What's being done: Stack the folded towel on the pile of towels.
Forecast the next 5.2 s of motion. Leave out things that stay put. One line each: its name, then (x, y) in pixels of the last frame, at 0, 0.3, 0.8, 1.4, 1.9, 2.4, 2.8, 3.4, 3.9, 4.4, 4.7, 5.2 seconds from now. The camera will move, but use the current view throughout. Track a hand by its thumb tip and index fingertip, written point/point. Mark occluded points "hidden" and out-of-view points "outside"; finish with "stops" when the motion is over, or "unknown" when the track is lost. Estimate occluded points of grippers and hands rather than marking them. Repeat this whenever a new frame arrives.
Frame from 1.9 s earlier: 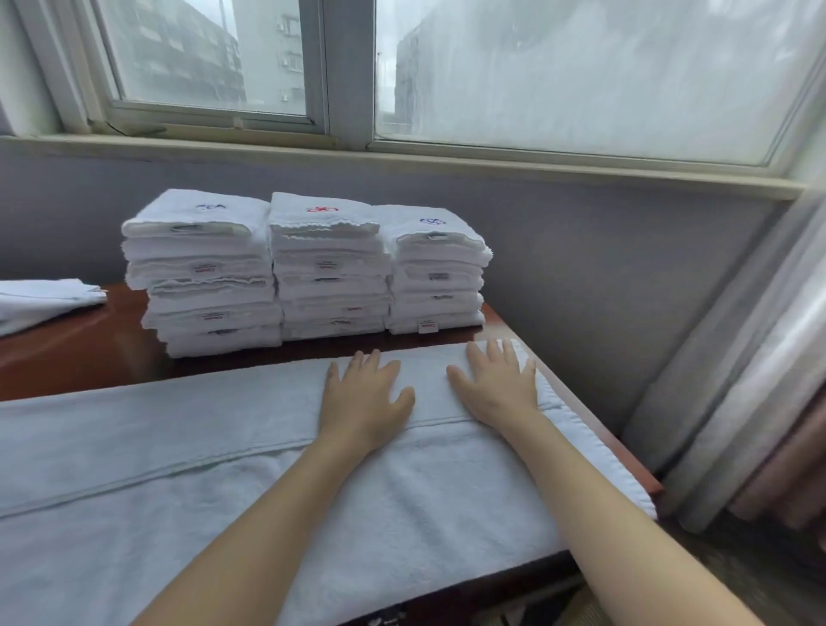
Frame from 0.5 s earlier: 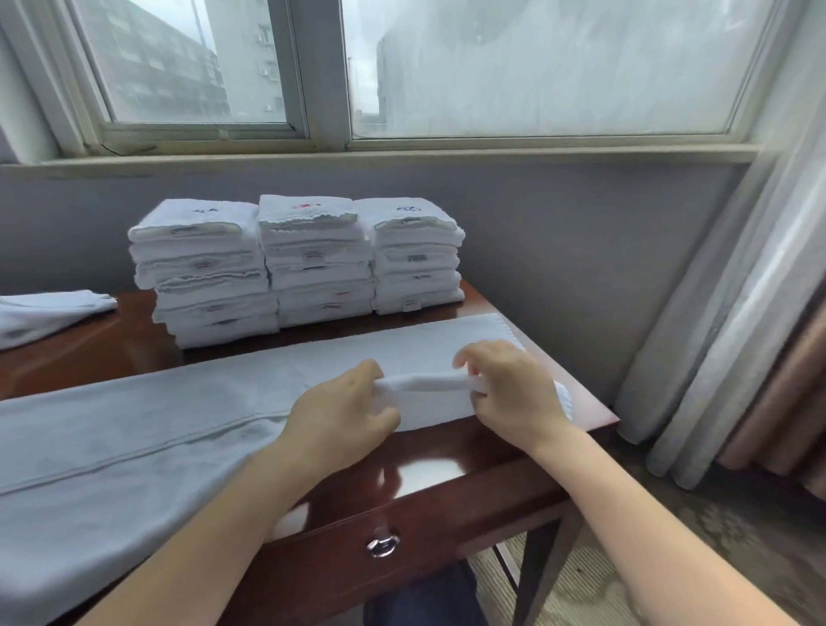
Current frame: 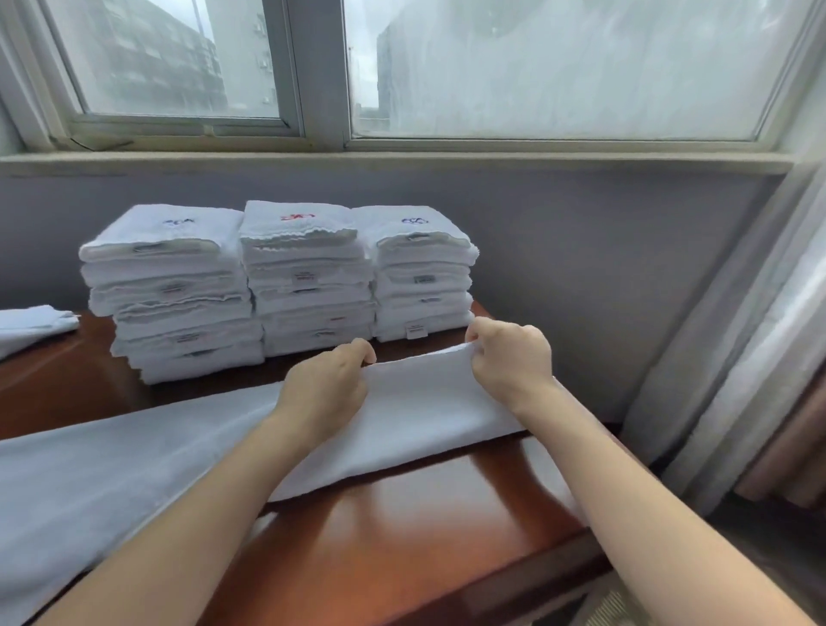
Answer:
white towel with red flower logo: (232, 432) (255, 441) (259, 454) (231, 475) (262, 490) (146, 562) (57, 607) (30, 549) (78, 546) (102, 545) stops
left hand: (350, 371)/(366, 353) (365, 379)/(376, 372) (376, 378)/(386, 369) (364, 416)/(374, 382) (101, 563)/(122, 519) outside outside outside outside (232, 468)/(228, 421) (176, 484)/(176, 431) (338, 427)/(331, 392)
right hand: (491, 348)/(474, 339) (430, 375)/(409, 353) (415, 385)/(408, 360) (455, 388)/(445, 373) (164, 590)/(122, 577) outside outside outside (88, 468)/(53, 465) (274, 451)/(268, 417) (211, 471)/(218, 422) (386, 405)/(377, 388)

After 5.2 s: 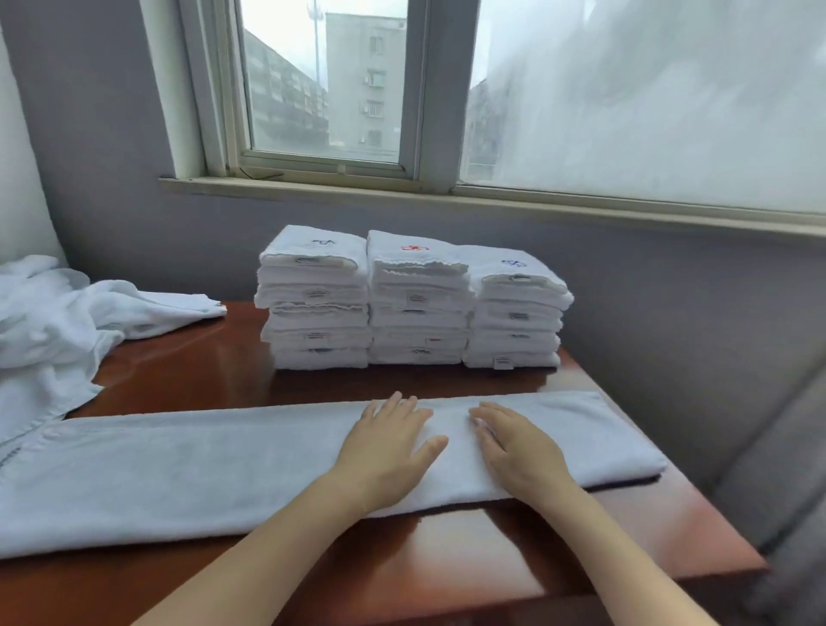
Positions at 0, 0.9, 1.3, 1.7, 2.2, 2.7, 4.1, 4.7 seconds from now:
white towel with red flower logo: (316, 458) (410, 455) (358, 458) (274, 469) (274, 457) (263, 466) (321, 456) (303, 456)
left hand: (440, 433)/(432, 402) (559, 451)/(555, 424) (498, 335)/(519, 355) (375, 415)/(390, 422) (393, 407)/(373, 394) (407, 416)/(411, 384) (49, 480)/(74, 456) (41, 475)/outside
right hand: (479, 423)/(470, 407) (602, 437)/(605, 411) (515, 397)/(564, 322) (386, 426)/(391, 373) (453, 411)/(430, 389) (425, 430)/(432, 396) (147, 471)/(151, 429) (113, 481)/(115, 447)

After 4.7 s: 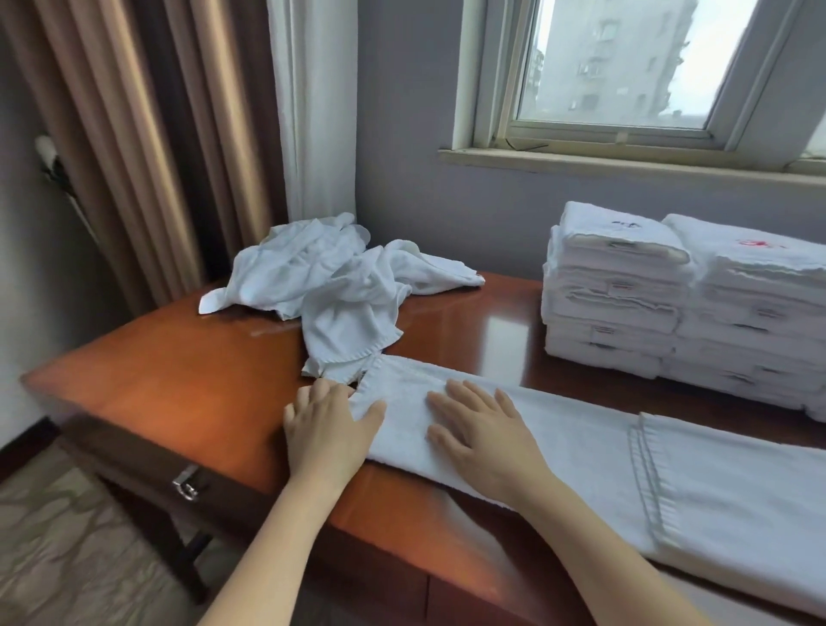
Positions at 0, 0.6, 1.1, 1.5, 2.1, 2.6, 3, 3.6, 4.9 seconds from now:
white towel with red flower logo: (607, 465) (726, 498) (737, 492) (730, 509) (716, 506) (700, 505) (712, 516) (732, 535) outside
left hand: (379, 397)/(351, 397) (536, 379)/(503, 311) (721, 386)/(709, 331) (786, 459)/(751, 411) (807, 532)/(727, 433) (733, 532)/(709, 435) (628, 462)/(594, 377) (609, 503)/(595, 420) outside
right hand: (432, 422)/(426, 391) (530, 350)/(504, 357) outside/(799, 399) outside (807, 468)/(772, 437) (809, 500)/(781, 461) (773, 575)/(757, 485) (774, 548)/(723, 476) outside

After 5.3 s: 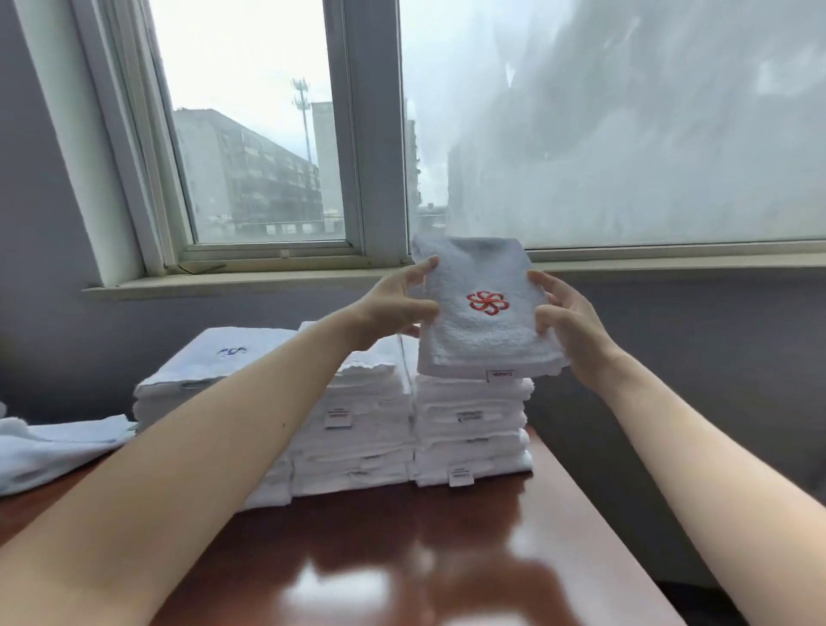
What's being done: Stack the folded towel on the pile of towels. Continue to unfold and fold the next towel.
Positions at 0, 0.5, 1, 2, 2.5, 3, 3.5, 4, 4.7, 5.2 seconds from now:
white towel with red flower logo: (483, 307) (452, 336) stops
white towel with dark red flower logo: (52, 452) (52, 452) (52, 452) (52, 452) (60, 511) (222, 596) (383, 553) (445, 525) (366, 553) (355, 566)
left hand: (429, 315)/(436, 261) (412, 339)/(419, 310) (422, 343)/(421, 356) outside outside outside outside outside/(124, 606) outside outside
right hand: (539, 330)/(523, 278) (501, 344)/(483, 326) (487, 348)/(477, 350) outside outside outside (414, 601)/(415, 608) outside/(153, 561) (94, 497)/(20, 529) (80, 600)/(115, 564)

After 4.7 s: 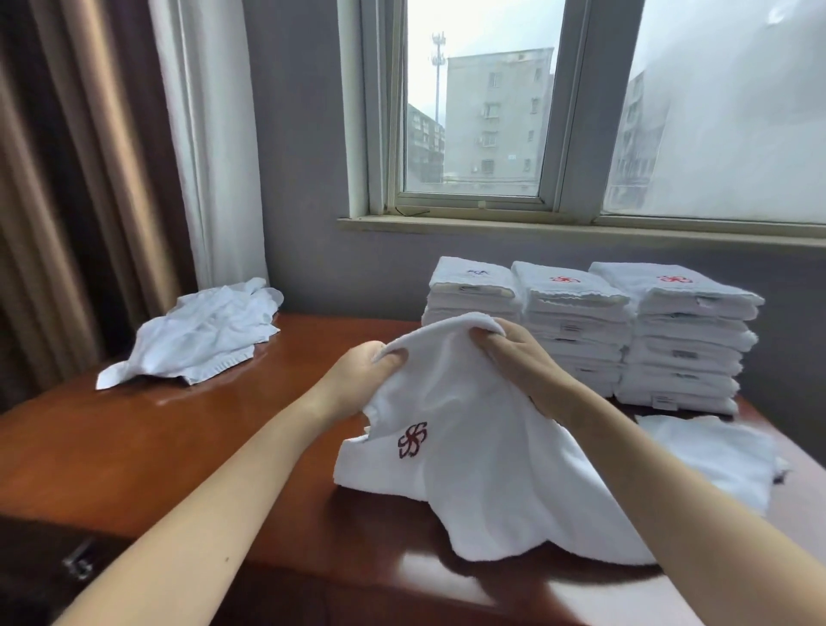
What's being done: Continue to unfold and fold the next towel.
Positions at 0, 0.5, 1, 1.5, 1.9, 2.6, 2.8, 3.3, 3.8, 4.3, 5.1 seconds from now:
white towel with dark red flower logo: (516, 465) (500, 474) (512, 490) (512, 488) (498, 468) (498, 508) (536, 484) (556, 445) (544, 484) (529, 492) (551, 473)
left hand: (409, 351)/(392, 374) (346, 373)/(340, 374) (530, 475)/(523, 436) (507, 478)/(509, 468) (488, 457)/(475, 451) (566, 448)/(556, 429) (599, 454)/(578, 403) (550, 418)/(555, 404) (573, 464)/(562, 457) (507, 462)/(494, 471) (489, 340)/(481, 356)
right hand: (474, 330)/(452, 334) (446, 390)/(450, 381) (569, 451)/(558, 427) (663, 544)/(633, 500) (628, 454)/(663, 473) (588, 449)/(595, 456) (662, 399)/(670, 414) (719, 370)/(710, 372) (706, 547)/(662, 474) (698, 513)/(656, 480) (750, 392)/(759, 398)

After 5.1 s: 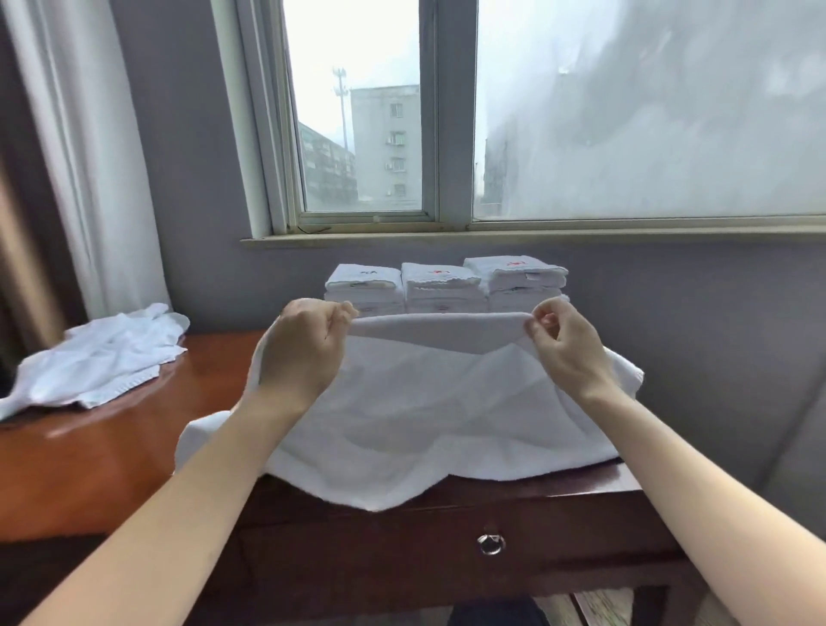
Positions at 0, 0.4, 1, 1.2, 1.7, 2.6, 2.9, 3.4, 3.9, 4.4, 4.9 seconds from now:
white towel with dark red flower logo: (419, 407) (395, 418) (416, 426) (414, 492) (438, 479) (444, 444) (445, 441) (445, 440) (451, 418) (443, 440) (440, 469)
left hand: (346, 301)/(349, 320) (321, 324)/(323, 323) (308, 242)/(306, 231) (381, 374)/(368, 344) (418, 400)/(407, 376) (402, 371)/(402, 361) (394, 375)/(396, 365) (391, 368)/(391, 366) (383, 319)/(380, 321) (399, 344)/(396, 349) (436, 412)/(434, 395)
right hand: (528, 319)/(533, 322) (508, 311)/(512, 311) (514, 257)/(516, 262) (488, 387)/(495, 362) (488, 403)/(494, 382) (507, 363)/(508, 364) (519, 349)/(516, 352) (532, 358)/(522, 348) (556, 322)/(538, 321) (582, 335)/(563, 335) (520, 391)/(502, 377)

